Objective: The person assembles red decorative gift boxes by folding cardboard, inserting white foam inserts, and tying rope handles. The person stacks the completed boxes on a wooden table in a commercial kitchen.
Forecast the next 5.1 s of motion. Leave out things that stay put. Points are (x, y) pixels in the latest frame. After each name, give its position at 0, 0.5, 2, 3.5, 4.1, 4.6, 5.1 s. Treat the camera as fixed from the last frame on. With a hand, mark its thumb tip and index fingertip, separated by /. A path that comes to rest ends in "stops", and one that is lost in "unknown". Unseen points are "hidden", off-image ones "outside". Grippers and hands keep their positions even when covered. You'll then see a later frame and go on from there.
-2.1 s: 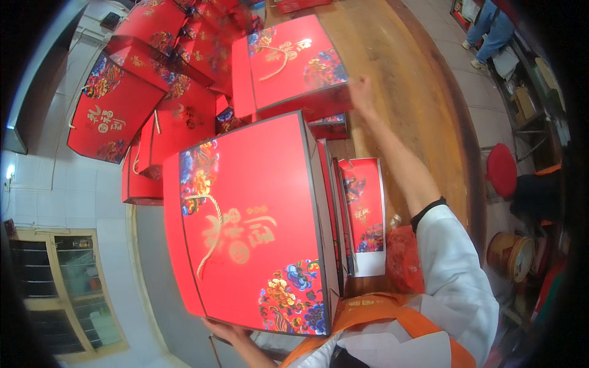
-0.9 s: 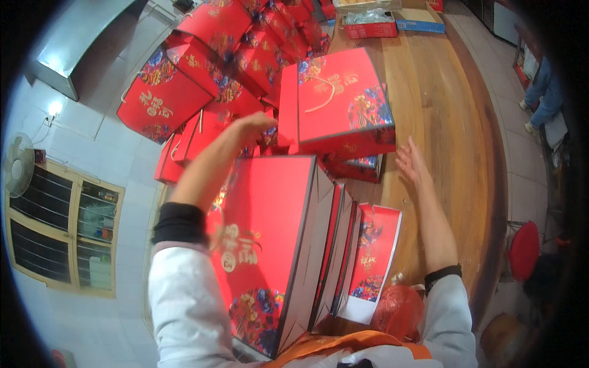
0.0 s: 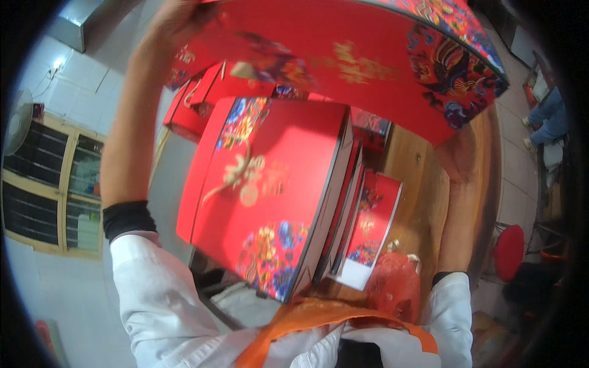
red gift box with rope handle: (341, 60) (234, 182) (259, 165) stops
red gift box with rope handle: (366, 127) (366, 127) (380, 108) (463, 320) hidden (175, 109) (142, 100)
left hand: outside (113, 179)/(124, 165) (209, 278)/(211, 273) (447, 326)/(462, 325) unknown
right hand: (463, 110)/(443, 88) (300, 278)/(319, 204) (366, 106)/(374, 108) (502, 351)/(520, 325) outside (173, 356)/outside outside

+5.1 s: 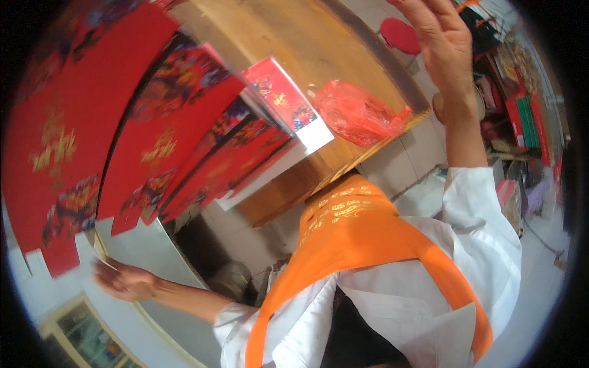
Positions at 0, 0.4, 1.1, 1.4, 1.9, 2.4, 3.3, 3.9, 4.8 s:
left hand: (103, 287)/(93, 271) (362, 173)/(363, 173) (408, 114)/(392, 99) (407, 122)/(394, 104) (411, 119)/(397, 105) (402, 98)/(392, 95) outside outside outside
right hand: (402, 2)/outside (503, 120)/(497, 113) (482, 106)/(478, 106) (480, 105)/(478, 107) (448, 64)/(447, 68) (389, 2)/(390, 6) outside outside outside

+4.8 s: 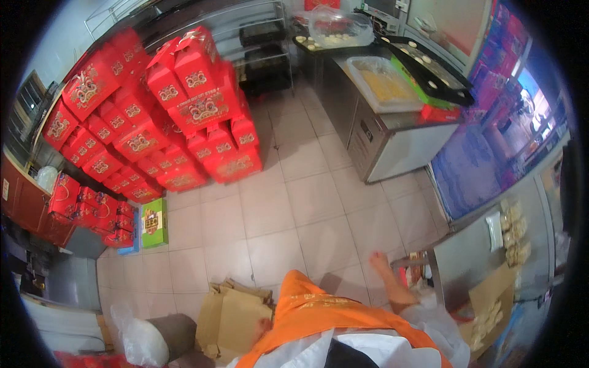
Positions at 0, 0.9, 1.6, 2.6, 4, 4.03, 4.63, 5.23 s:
left hand: (268, 313)/(271, 318) (265, 121)/(267, 122) (313, 24)/(308, 20) (315, 25)/(321, 22) (316, 18)/(319, 19) stops
right hand: (370, 257)/(370, 259) (337, 114)/(336, 118) (321, 51)/(319, 53) (324, 27)/(323, 29) (319, 25)/(320, 26) (319, 25)/(320, 26) (321, 19)/(320, 19) (326, 18)/(326, 20)

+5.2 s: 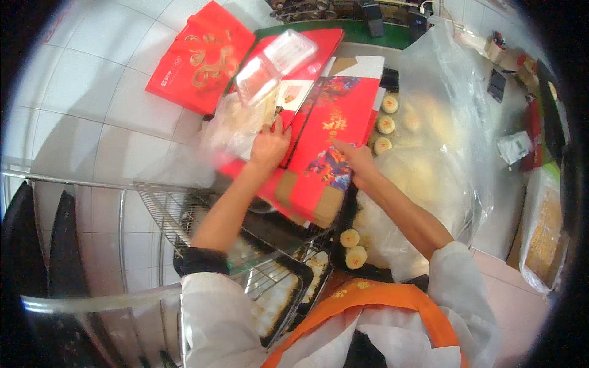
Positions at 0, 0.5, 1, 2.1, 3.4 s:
bundle of flat red box blanks: (329, 133) (347, 141) hidden hidden hidden
left hand: (280, 141)/(286, 126) (274, 140)/(286, 123) (288, 144)/(295, 129) (306, 131)/(293, 110) (365, 45)/(348, 23)
right hand: (336, 142)/(333, 141) (400, 140)/(393, 139) unknown

